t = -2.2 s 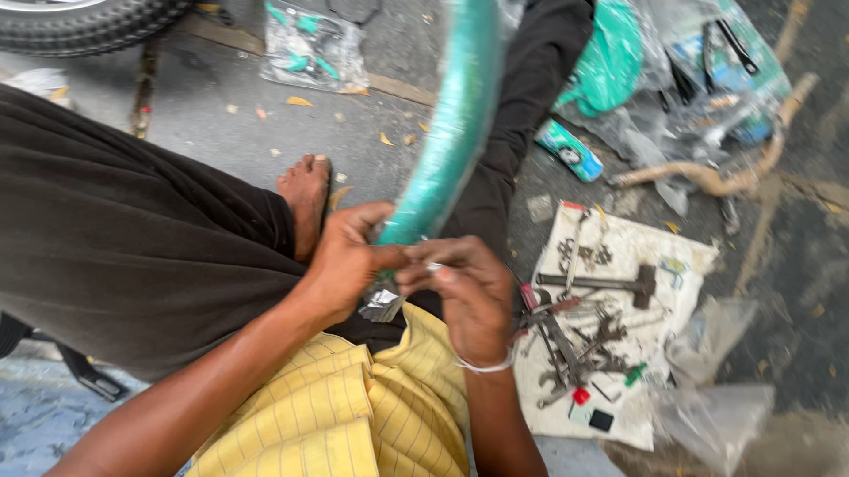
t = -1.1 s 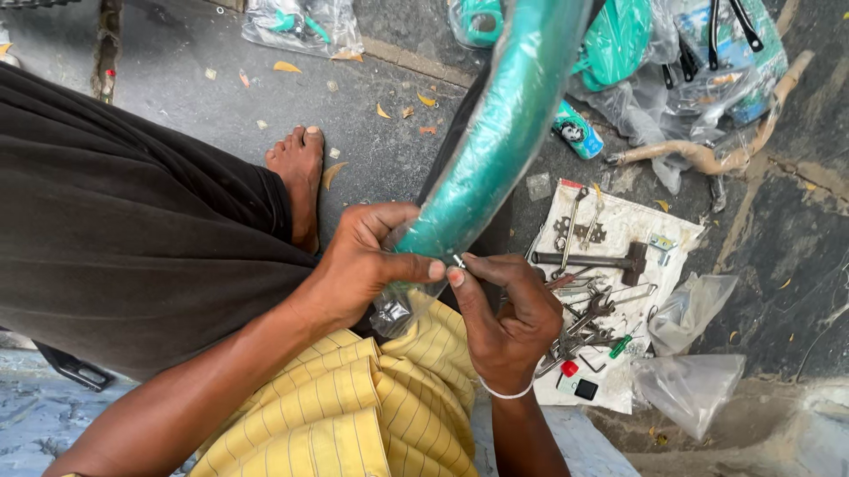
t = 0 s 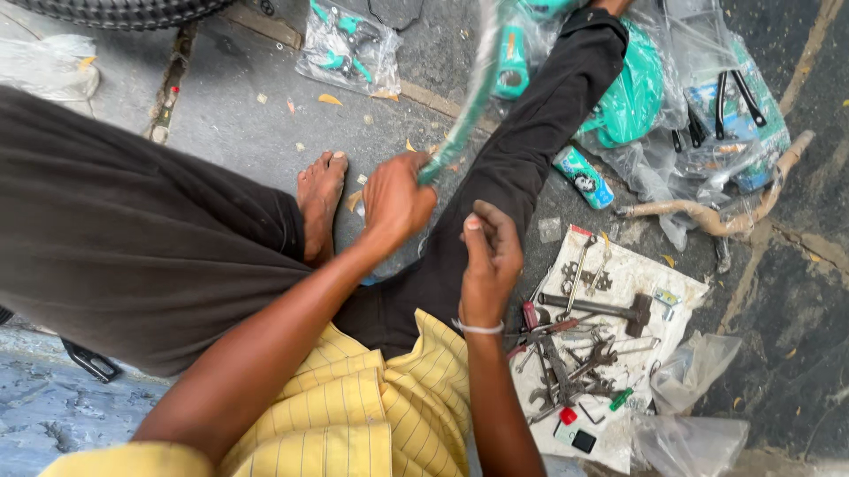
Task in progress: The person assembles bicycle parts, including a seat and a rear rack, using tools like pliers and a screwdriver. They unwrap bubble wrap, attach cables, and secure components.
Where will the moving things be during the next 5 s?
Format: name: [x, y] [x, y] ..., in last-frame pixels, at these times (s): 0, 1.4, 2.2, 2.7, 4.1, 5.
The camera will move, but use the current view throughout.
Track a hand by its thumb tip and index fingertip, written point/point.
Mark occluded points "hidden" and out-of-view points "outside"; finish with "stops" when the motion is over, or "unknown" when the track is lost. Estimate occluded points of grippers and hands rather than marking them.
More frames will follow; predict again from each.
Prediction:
teal plastic-wrapped mudguard: [480, 80] [411, 130] stops
black wire mudguard stay: [395, 21] hidden [432, 101] [476, 204] [490, 163] [688, 363]
pink-handled pliers: [544, 342] [544, 342] [557, 396] [457, 395] [540, 324] [584, 392]
left hand: [423, 189]/[427, 170] outside [403, 9]/outside [452, 131]/[583, 35] [478, 114]/[520, 18] [404, 184]/[418, 193]
right hand: [471, 221]/[476, 205] [561, 294]/[564, 295] [537, 402]/[554, 364] outside/[416, 376] [502, 323]/[549, 304] [629, 393]/[731, 320]

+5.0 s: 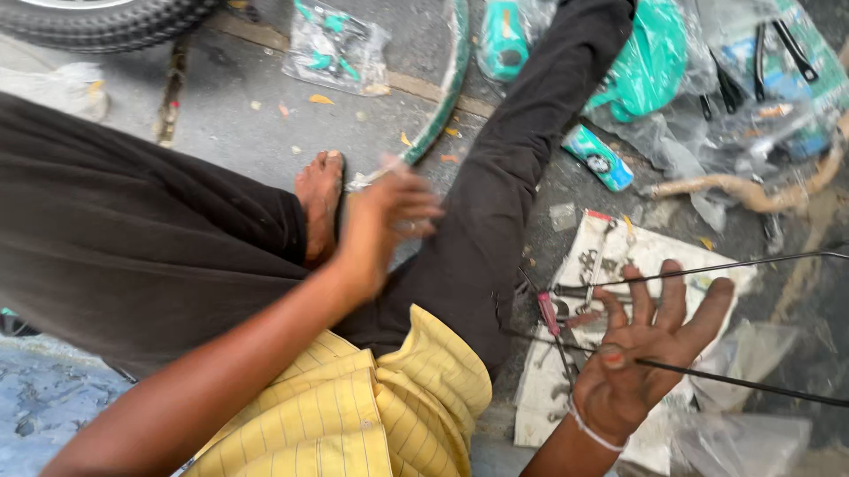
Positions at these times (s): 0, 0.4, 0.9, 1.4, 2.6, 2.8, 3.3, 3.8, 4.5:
teal plastic-wrapped mudguard: [454, 80] [454, 80] [454, 64] [495, 268] [590, 222] [588, 203] [566, 178] [579, 228] [609, 214]
black wire mudguard stay: [670, 318] [590, 277] [602, 271] [578, 300] [559, 333] [552, 326] [502, 270] [512, 313] [535, 320]
left hand: [396, 172]/[417, 185] [335, 166]/[390, 186] [387, 156]/[375, 139] [422, 275]/[435, 231] [423, 272]/[437, 237] [430, 273]/[439, 237] [430, 257]/[430, 244] [430, 285]/[432, 267] [437, 285]/[428, 278]
right hand: [604, 344]/[715, 277] [491, 304]/[632, 247] [514, 276]/[672, 237] [531, 289]/[619, 267] [499, 316]/[584, 303] [504, 308]/[570, 299] [501, 345]/[523, 325] [475, 342]/[478, 281] [453, 288]/[447, 275]

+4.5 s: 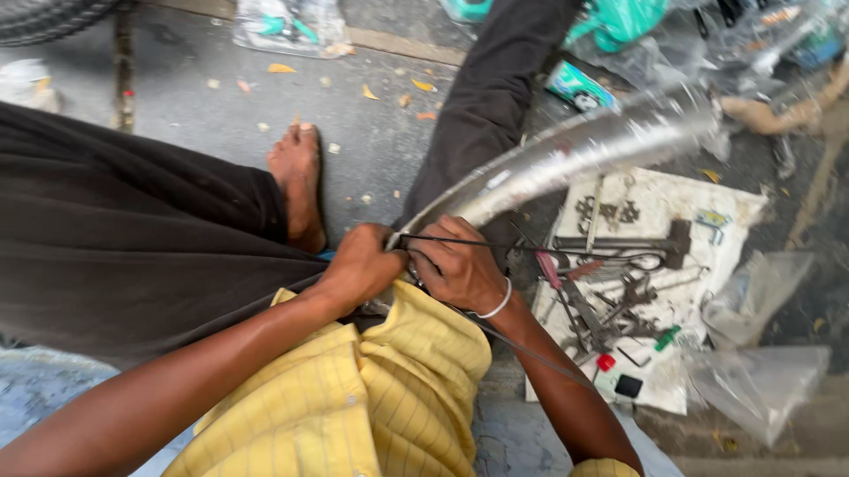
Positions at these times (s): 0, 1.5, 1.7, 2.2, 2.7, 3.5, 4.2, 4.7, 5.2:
teal plastic-wrapped mudguard: [557, 156] [522, 140] [526, 137] [530, 134] [536, 134] [534, 133] [530, 132] [530, 129] [537, 134]
black wire mudguard stay: [511, 278] [492, 246] [497, 249] [496, 251] [501, 253] [497, 263] [501, 249] [498, 247] [514, 244]
right hand: [419, 254]/[410, 241] [406, 257]/[388, 243] [412, 259]/[394, 245] [409, 258]/[394, 245] [415, 258]/[409, 245] [415, 255]/[404, 242] [415, 258]/[414, 246] stops

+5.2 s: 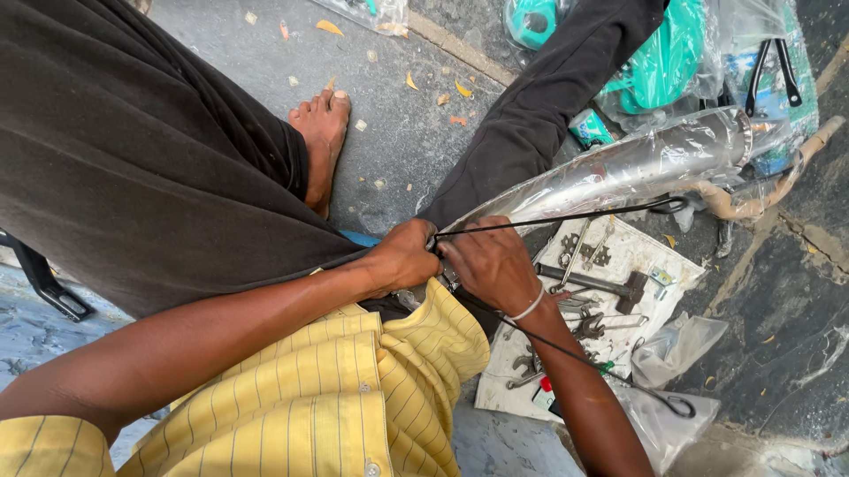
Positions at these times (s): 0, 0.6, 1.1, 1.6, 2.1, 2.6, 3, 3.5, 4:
teal plastic-wrapped mudguard: [594, 179] [592, 174] [591, 183] [591, 173] [587, 172] [541, 129] [429, 116] [400, 197] [406, 150]
black wire mudguard stay: [547, 272] [543, 273] [542, 289] [537, 272] [540, 267] [428, 222] [468, 207] [411, 208] [415, 70]
small silver bolt: hidden hidden hidden hidden hidden [409, 261] [392, 269] hidden hidden
left hand: [437, 265]/[436, 252] [438, 266]/[437, 253] [431, 264]/[434, 253] [430, 267]/[434, 250] [434, 267]/[437, 258] [411, 275]/[409, 262] [336, 313]/[366, 280] [372, 326]/[400, 296] [429, 212]/[428, 177]
right hand: [446, 254]/[452, 245] [450, 261]/[453, 248] [445, 260]/[447, 247] [444, 261]/[447, 247] [442, 258]/[446, 247] [488, 336]/[416, 186] [501, 267]/[378, 185] [551, 192]/[489, 167] [554, 263]/[560, 250]

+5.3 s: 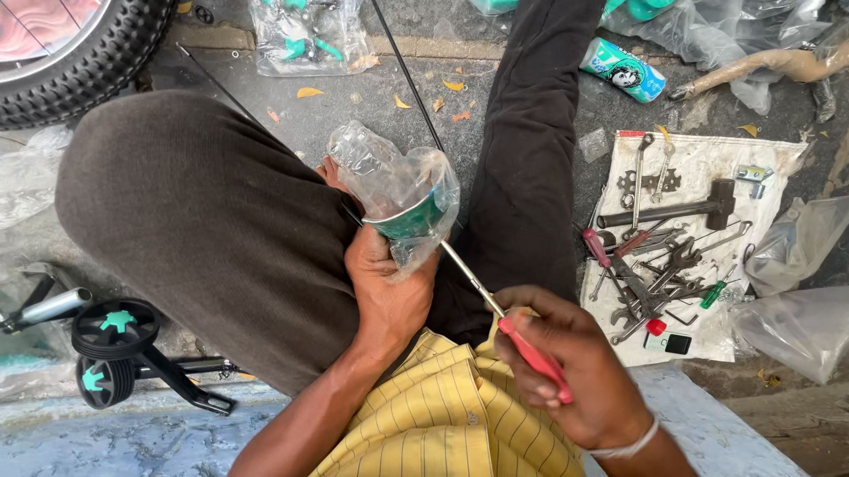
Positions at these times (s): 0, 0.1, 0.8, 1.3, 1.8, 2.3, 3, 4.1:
black wire mudguard stay: [352, 126] [345, 129] [334, 119] [341, 133] [340, 122] [341, 109] [342, 122] [334, 122]
red-handled screwdriver: [511, 329] [498, 325] [486, 334] [487, 329] [479, 329] [487, 324] [482, 323] [469, 314]
left hand: [439, 231]/[423, 207] [441, 233]/[421, 204] [424, 234]/[401, 197] [432, 238]/[413, 219] [427, 231]/[406, 198] [421, 226]/[390, 186] [424, 231]/[397, 197] [421, 241]/[395, 206]
right hand: [517, 333]/[496, 322] [496, 348]/[500, 318] [503, 329]/[469, 336] [480, 348]/[499, 315] [469, 348]/[494, 310] [506, 327]/[488, 337] [475, 332]/[481, 307] [463, 338]/[477, 305]

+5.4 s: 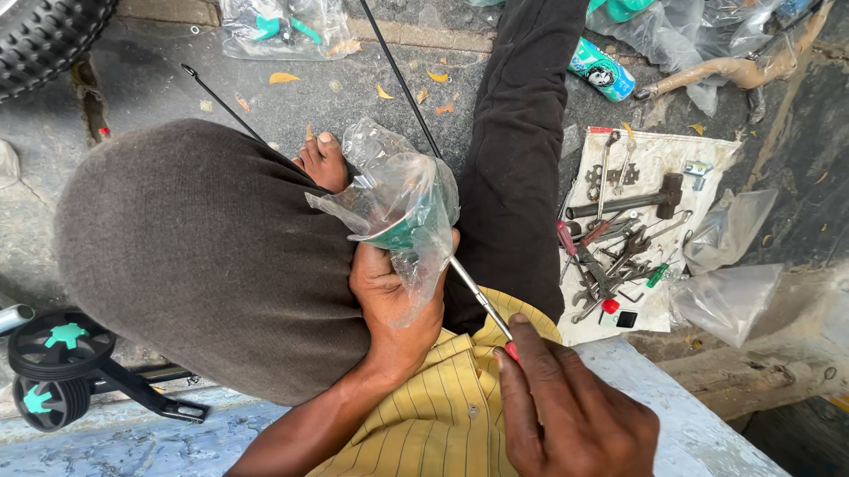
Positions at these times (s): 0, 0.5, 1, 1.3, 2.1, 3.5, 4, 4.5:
teal plastic-wrapped mudguard: [402, 205] [408, 209] [398, 202] [387, 217] [477, 250] hidden hidden hidden
black wire mudguard stay: [338, 119] [346, 103] [340, 119] [332, 135] [479, 181] hidden hidden hidden
red-handled screwdriver: [509, 342] [523, 345] [511, 341] [491, 344] [525, 242] hidden hidden [570, 217]
left hand: [452, 240]/[427, 215] [437, 252]/[415, 213] [436, 252]/[413, 219] [429, 254]/[409, 223] [493, 313]/[477, 285] outside [252, 205]/[259, 150] [363, 177]/[377, 109]
right hand: [509, 359]/[525, 321] [526, 359]/[534, 329] [502, 363]/[515, 333] [490, 366]/[501, 327] [551, 328]/[541, 286] [555, 213]/[558, 203] [533, 183]/[554, 169] [586, 64]/[586, 68]

